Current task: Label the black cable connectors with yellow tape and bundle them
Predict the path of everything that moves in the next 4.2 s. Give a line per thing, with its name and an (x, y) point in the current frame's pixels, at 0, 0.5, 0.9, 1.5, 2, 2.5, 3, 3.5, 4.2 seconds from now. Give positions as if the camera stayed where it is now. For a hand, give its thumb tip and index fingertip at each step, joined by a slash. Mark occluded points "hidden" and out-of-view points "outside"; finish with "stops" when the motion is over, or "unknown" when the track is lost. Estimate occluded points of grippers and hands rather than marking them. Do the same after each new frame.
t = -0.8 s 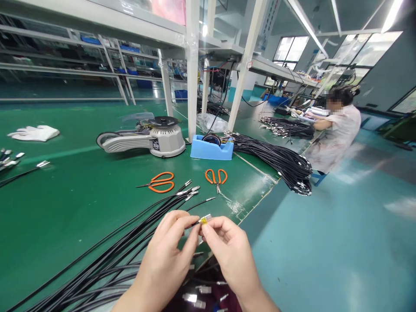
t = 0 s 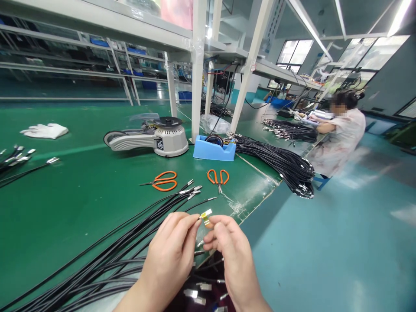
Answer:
black cable with metal connector: (207, 213) (208, 218) (208, 216) (210, 217) (204, 253) (214, 238) (227, 244) (230, 246) (239, 249)
piece of yellow tape: (205, 218) (205, 219) (203, 219) (204, 219) (202, 250) (212, 235) (220, 240) (226, 244) (231, 246)
left hand: (195, 225)/(201, 222) (200, 225)/(203, 232) (202, 221)/(200, 238) (202, 223)/(201, 237) (198, 251)/(192, 268) (212, 237)/(207, 251) (216, 246)/(223, 247) (209, 250)/(212, 256) (229, 249)/(223, 267)
right hand: (217, 224)/(210, 222) (208, 225)/(206, 231) (208, 223)/(205, 230) (207, 223)/(205, 230) (205, 251)/(203, 238) (220, 233)/(219, 235) (225, 238)/(226, 241) (232, 242)/(230, 237) (235, 244)/(236, 249)

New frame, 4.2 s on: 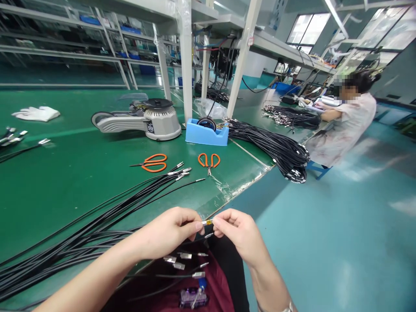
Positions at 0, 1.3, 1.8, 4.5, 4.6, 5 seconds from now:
black cable with metal connector: (209, 222) (209, 244) (209, 238) hidden hidden hidden
black cable with metal connector: (200, 179) (200, 179) (200, 180) hidden (171, 178) (185, 183)
piece of yellow tape: hidden hidden hidden (178, 106) (183, 129) (190, 192)
left hand: (205, 224)/(200, 240) (183, 198)/(188, 195) (191, 185)/(197, 186) unknown
right hand: (211, 219)/(214, 225) (214, 239)/(217, 249) (213, 183)/(211, 181) (180, 104)/(179, 107) (185, 122)/(184, 126) (195, 205)/(192, 195)

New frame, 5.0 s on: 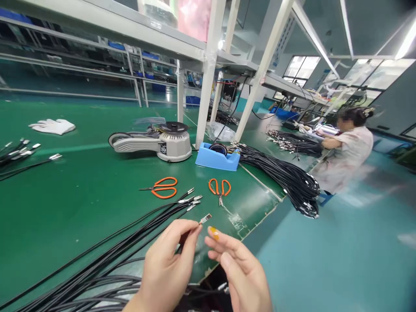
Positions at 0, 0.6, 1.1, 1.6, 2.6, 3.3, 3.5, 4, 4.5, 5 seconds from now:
black cable with metal connector: (205, 218) (209, 224) (208, 224) (207, 224) (206, 225) (205, 219) (209, 222) (210, 225) (210, 224) (212, 231)
piece of yellow tape: (213, 232) (210, 235) (209, 237) (208, 236) (208, 238) (207, 225) (210, 228) (208, 229) (207, 227) (208, 234)
left hand: (197, 231)/(199, 230) (196, 240)/(206, 240) (195, 240)/(207, 238) (194, 240)/(207, 237) (193, 242)/(209, 232) (200, 233)/(202, 227) (202, 236)/(205, 230) (204, 233)/(204, 236) (208, 232)/(203, 244) (209, 238)/(201, 257)
right hand: (222, 252)/(214, 236) (218, 260)/(208, 237) (218, 262)/(208, 239) (217, 260)/(208, 237) (220, 259)/(206, 239) (229, 238)/(219, 226) (215, 234)/(214, 230) (213, 234)/(210, 238) (213, 231)/(209, 235) (212, 238)/(212, 244)

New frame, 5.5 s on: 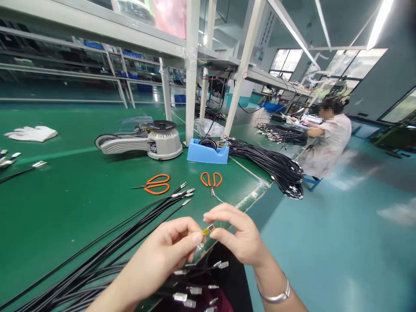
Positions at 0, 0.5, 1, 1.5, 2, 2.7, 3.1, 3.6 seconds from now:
black cable with metal connector: (209, 229) (216, 232) (222, 241) (226, 248) (226, 252) (225, 255) (225, 263) (223, 264)
piece of yellow tape: (206, 232) (215, 233) (222, 241) (227, 250) (228, 252) (228, 256) hidden hidden
left hand: (204, 235)/(198, 252) (211, 240)/(217, 243) (201, 249)/(207, 232) (207, 261)/(210, 267) (229, 253)/(223, 270) (226, 252)/(226, 269) (225, 261)/(226, 277) (184, 209)/(184, 214)
right hand: (211, 237)/(204, 224) (223, 235)/(214, 230) (229, 243)/(228, 242) (232, 247)/(231, 246) (232, 250)/(232, 258) (233, 253)/(233, 263) (230, 260)/(232, 271) (237, 234)/(232, 236)

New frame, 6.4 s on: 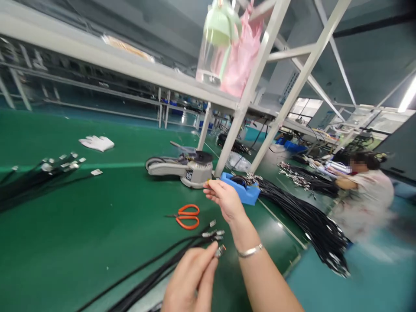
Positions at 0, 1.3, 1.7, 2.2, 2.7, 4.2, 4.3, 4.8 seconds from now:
black cable with metal connector: (221, 250) (249, 274) (248, 274) (247, 272) (243, 268) (246, 271) (246, 272) (248, 276)
piece of yellow tape: (206, 184) (241, 277) (239, 276) (238, 276) stops
left hand: (215, 268)/(222, 251) (227, 285)/(241, 291) (227, 283)/(243, 288) (227, 285)/(242, 282) (224, 274)/(230, 273) (238, 273)/(227, 283) (237, 275)/(226, 285) (240, 278)/(231, 297)
right hand: (210, 183)/(208, 187) (242, 281)/(242, 296) (240, 280)/(241, 296) (238, 278)/(238, 295) (239, 278)/(229, 279) (242, 281)/(237, 286) (243, 280)/(238, 286) (243, 282)/(240, 289)

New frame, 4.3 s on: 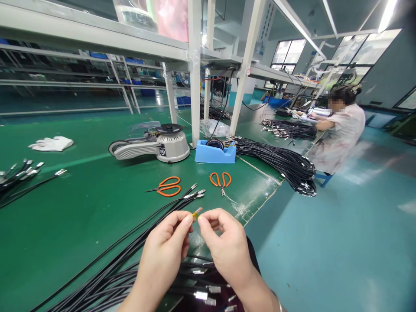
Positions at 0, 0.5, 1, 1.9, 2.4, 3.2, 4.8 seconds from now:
black cable with metal connector: (198, 211) (198, 213) (198, 228) (201, 226) (215, 229) (221, 235) (230, 238)
piece of yellow tape: (196, 216) (195, 217) (196, 231) (198, 229) (214, 230) hidden (229, 238)
left hand: (195, 216)/(192, 227) (196, 218)/(193, 233) (200, 235)/(194, 256) (199, 230)/(195, 246) (217, 233)/(213, 251) (225, 238)/(221, 253) (229, 246)/(215, 266)
right hand: (203, 219)/(199, 224) (202, 220)/(200, 226) (201, 225)/(201, 229) (208, 223)/(198, 224) (217, 226)/(221, 234) (223, 234)/(226, 239) (229, 238)/(231, 243)

